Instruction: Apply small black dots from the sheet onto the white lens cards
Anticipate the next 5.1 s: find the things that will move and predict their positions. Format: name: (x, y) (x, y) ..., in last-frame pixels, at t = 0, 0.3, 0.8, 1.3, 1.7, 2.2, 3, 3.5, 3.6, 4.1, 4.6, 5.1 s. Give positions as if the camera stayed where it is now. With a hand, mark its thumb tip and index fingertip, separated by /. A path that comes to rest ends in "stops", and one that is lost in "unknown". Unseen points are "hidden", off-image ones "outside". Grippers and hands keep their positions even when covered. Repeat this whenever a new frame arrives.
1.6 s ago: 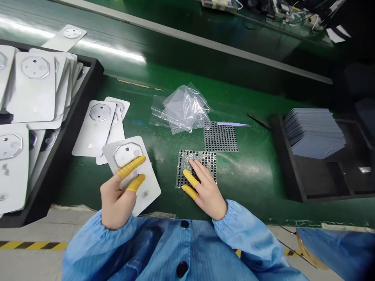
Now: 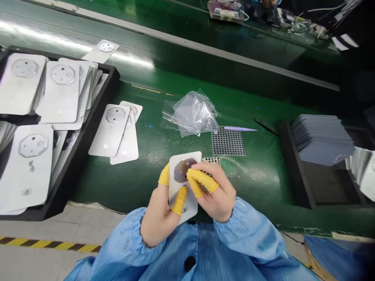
white lens card: hidden (189, 187) (193, 189) (196, 194) (199, 199) (193, 197) (196, 199) (197, 199) (196, 200) (194, 201) (193, 208) (193, 204)
right hand: (195, 177)/(191, 170) (193, 197)/(186, 178) (197, 197)/(191, 177) (199, 195)/(190, 174) (204, 195)/(195, 174) (201, 196)/(190, 176) (207, 185)/(218, 166) (209, 185)/(216, 167) (207, 185)/(214, 168) (207, 186)/(216, 168) (206, 193)/(211, 178) (200, 190)/(208, 163)

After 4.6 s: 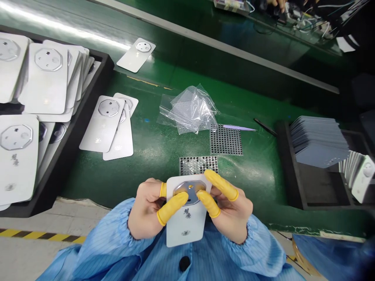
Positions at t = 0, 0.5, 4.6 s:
white lens card: (187, 209) (188, 205) (269, 171)
white lens card: (136, 55) (136, 55) (153, 168)
clear sheet of black dots: (198, 167) (198, 167) (192, 176)
left hand: (190, 200)/(192, 212) (193, 194)/(193, 198) (158, 172)/(131, 143)
right hand: (201, 193)/(208, 179) (196, 190)/(204, 163) (202, 170)/(203, 163)

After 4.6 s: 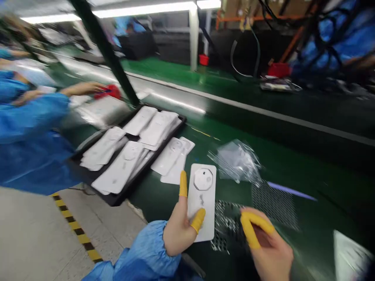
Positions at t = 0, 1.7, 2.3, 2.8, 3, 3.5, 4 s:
white lens card: (202, 202) (190, 191) (212, 218) (206, 216) (190, 202) (229, 235) (232, 236)
clear sheet of black dots: (231, 228) (236, 225) (238, 219) (234, 219) (233, 220) (259, 220) (259, 220)
left hand: (203, 208)/(187, 175) (199, 206)/(194, 183) (217, 227)/(222, 225) (215, 216)/(216, 219) (196, 201)/(196, 183) (229, 245)/(230, 212) (231, 248)/(233, 216)
right hand: (243, 225)/(244, 218) (231, 235)/(234, 212) (229, 233)/(224, 219) unknown

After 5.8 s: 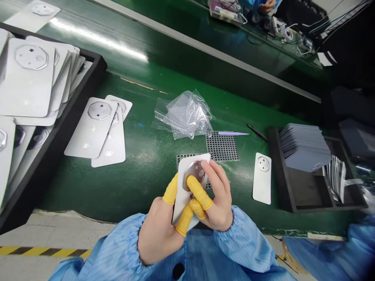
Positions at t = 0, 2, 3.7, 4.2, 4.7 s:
white lens card: (190, 191) (250, 176) (257, 169) stops
white lens card: (35, 16) (35, 16) (35, 16) (83, 57) (124, 93)
clear sheet of black dots: (193, 168) (193, 168) (194, 176) (187, 168) (191, 179)
left hand: (191, 208)/(192, 179) (166, 173)/(165, 157) (116, 131)/(122, 129) unknown
right hand: (196, 204)/(187, 182) (261, 165)/(269, 155) (188, 184)/(187, 181) unknown

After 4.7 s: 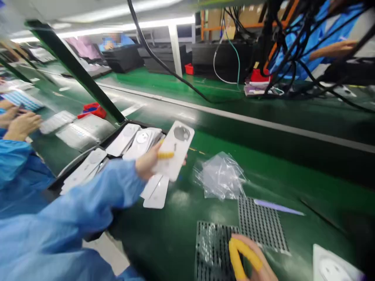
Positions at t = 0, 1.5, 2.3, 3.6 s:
white lens card: (175, 150) outside (191, 265) (185, 280)
clear sheet of black dots: (218, 251) (216, 271) (215, 263) (206, 270)
left hand: (176, 146)/(182, 149) outside/(188, 257) (197, 270)/(202, 258) outside/(176, 234)
right hand: (236, 248)/(236, 241) outside (207, 280)/(200, 269) (200, 275)/(192, 269)

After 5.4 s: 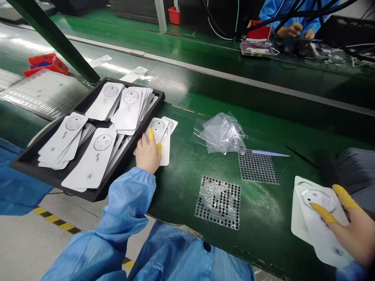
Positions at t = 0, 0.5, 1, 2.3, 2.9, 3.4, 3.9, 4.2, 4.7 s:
white lens card: (152, 136) (161, 136) hidden (188, 184) (188, 184) (188, 186) (174, 180) (172, 184) (172, 184)
purple tweezers: (271, 154) (271, 154) (271, 154) (199, 187) (206, 193) (223, 180) (269, 174) stops

